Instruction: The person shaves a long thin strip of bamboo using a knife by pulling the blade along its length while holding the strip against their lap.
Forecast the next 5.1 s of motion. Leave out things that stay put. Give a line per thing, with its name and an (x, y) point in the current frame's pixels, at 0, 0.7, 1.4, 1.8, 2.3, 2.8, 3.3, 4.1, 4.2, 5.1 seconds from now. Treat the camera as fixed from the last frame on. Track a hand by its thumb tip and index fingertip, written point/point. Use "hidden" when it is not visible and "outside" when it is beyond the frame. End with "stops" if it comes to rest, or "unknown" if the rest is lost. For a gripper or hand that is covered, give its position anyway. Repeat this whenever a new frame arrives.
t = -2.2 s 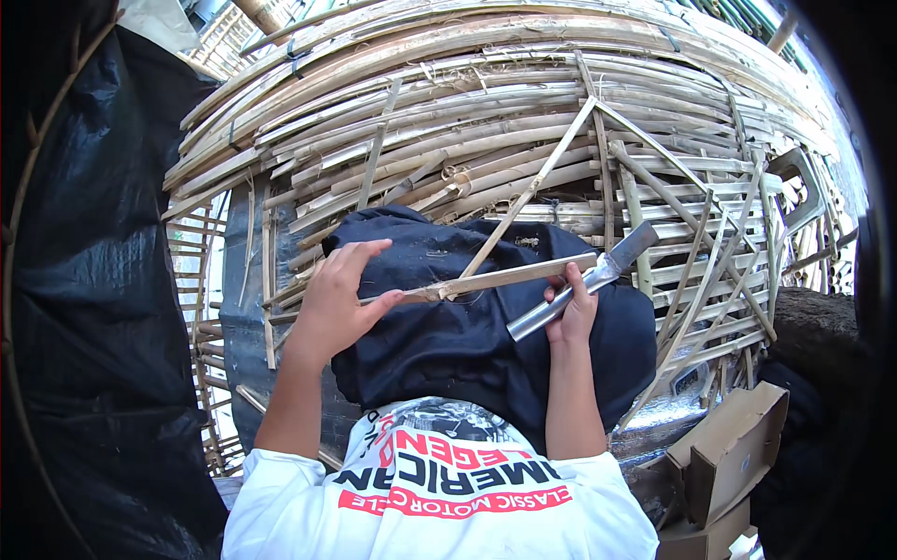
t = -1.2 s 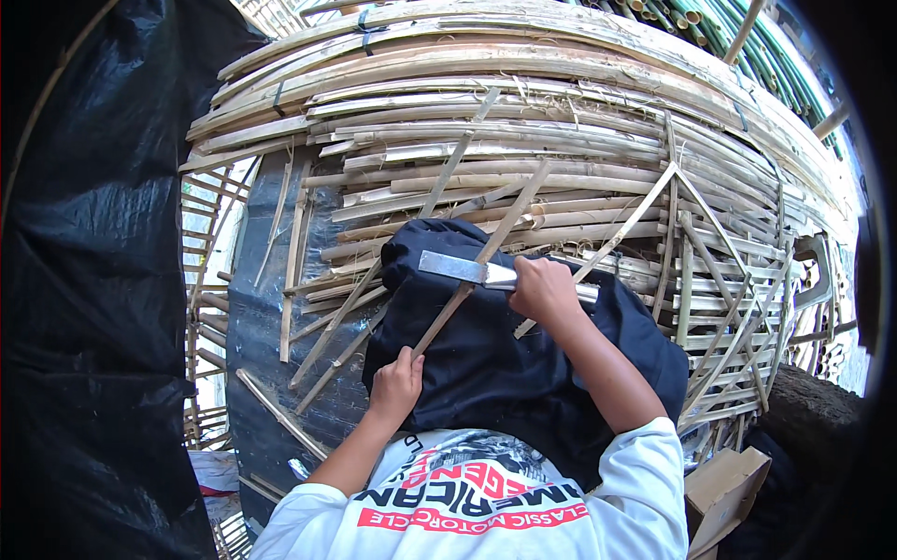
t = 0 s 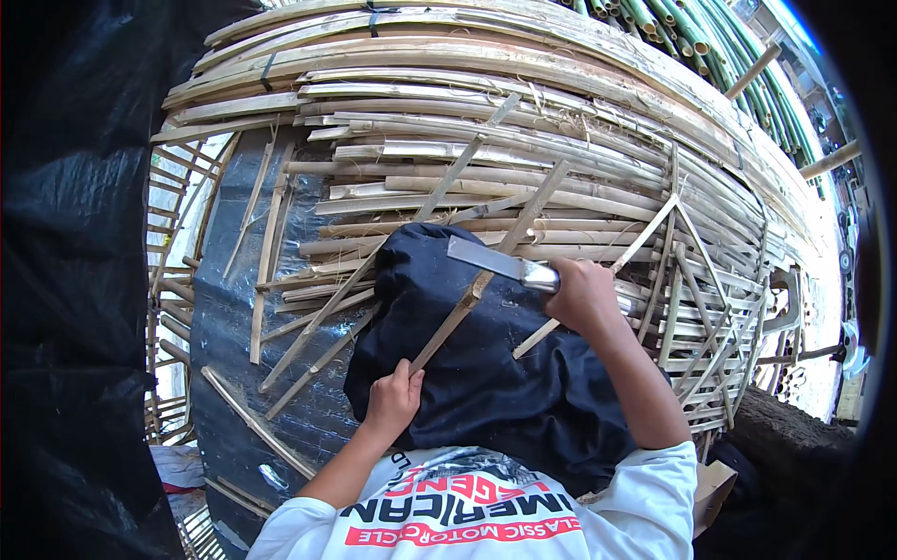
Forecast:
flat bamboo strip: (475, 291) (470, 287) (470, 272) (463, 273) (477, 279) (479, 269) (467, 264) (459, 257) (459, 262) (446, 261)
metal-handled knife: (535, 274) (572, 208) (515, 270) (536, 245) (518, 272) (537, 237) (525, 284) (498, 277) (529, 252) (502, 259)
left hand: (422, 370)/(410, 373) (420, 362)/(408, 369) (414, 349)/(403, 372) (422, 342)/(410, 367) (429, 344)/(418, 366) (431, 337)/(419, 360) (422, 334)/(406, 364) (410, 333)/(398, 364) stops
right hand: (555, 293)/(556, 275) (590, 219)/(593, 218) (533, 282)/(538, 267) (551, 252)/(559, 238) (529, 279)/(537, 269) (555, 242)/(558, 232) (532, 295)/(540, 283) (525, 276)/(528, 269) (550, 265)/(551, 256) (531, 263)/(530, 254)

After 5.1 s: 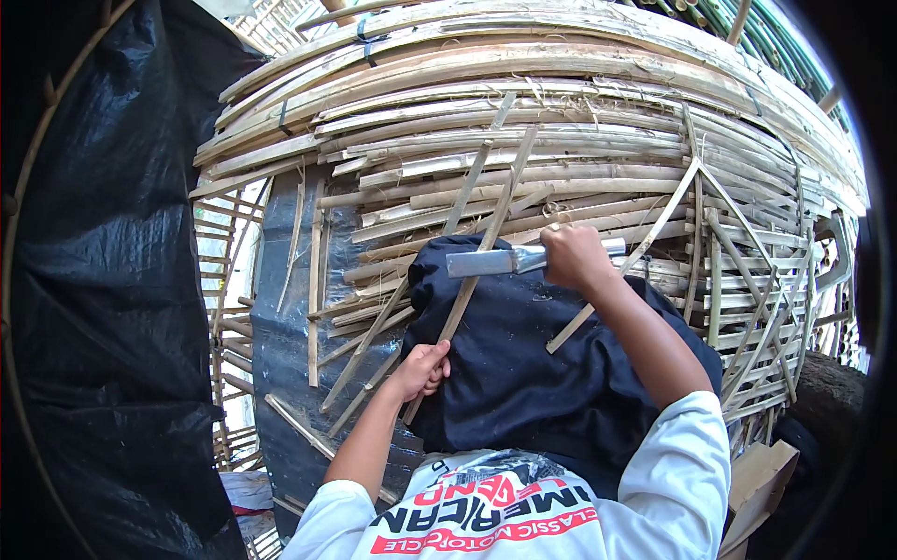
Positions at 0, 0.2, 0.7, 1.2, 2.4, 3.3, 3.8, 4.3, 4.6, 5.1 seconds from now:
flat bamboo strip: (475, 267) (475, 270) (484, 263) (495, 331) (479, 330) stops
metal-handled knife: (530, 258) (540, 220) (615, 174) (603, 281) (591, 305) (564, 338) (580, 324) (577, 333) (576, 328) (567, 335)
left hand: (446, 339)/(443, 373) (448, 339)/(445, 372) (452, 337)/(449, 370) (436, 374)/(417, 411) stops
right hand: (559, 257)/(557, 248) (561, 238)/(563, 226) (609, 192)/(619, 185) (596, 298)/(601, 298) (587, 317)/(586, 321) (560, 347)/(566, 341) (568, 341)/(575, 335) (568, 341)/(570, 335) (567, 340)/(568, 337) (562, 346)/(564, 341)

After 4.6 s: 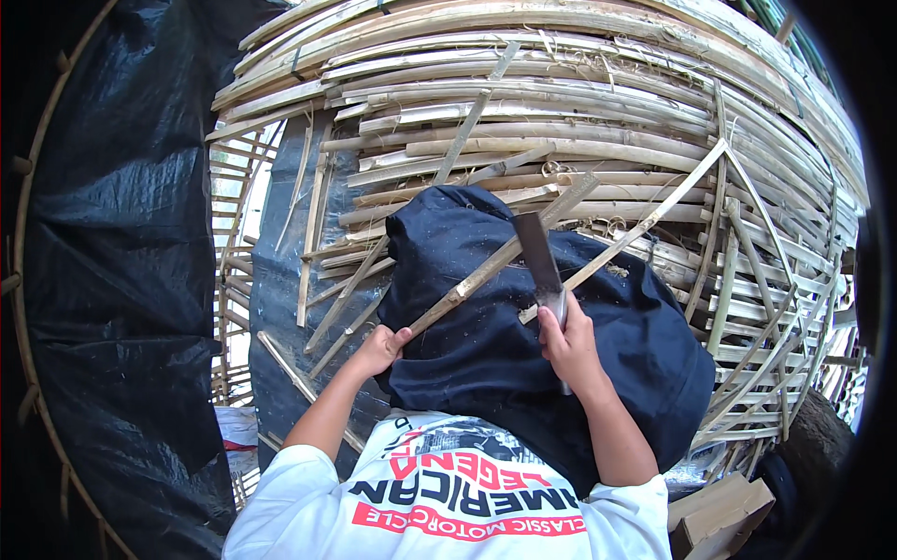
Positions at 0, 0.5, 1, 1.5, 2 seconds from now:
metal-handled knife: (552, 301) (542, 307) (523, 319) (518, 334) (512, 334)
right hand: (539, 312)/(543, 309) (532, 318)/(539, 313) (521, 329)/(527, 323) (513, 342)/(519, 341) (507, 346)/(517, 336)

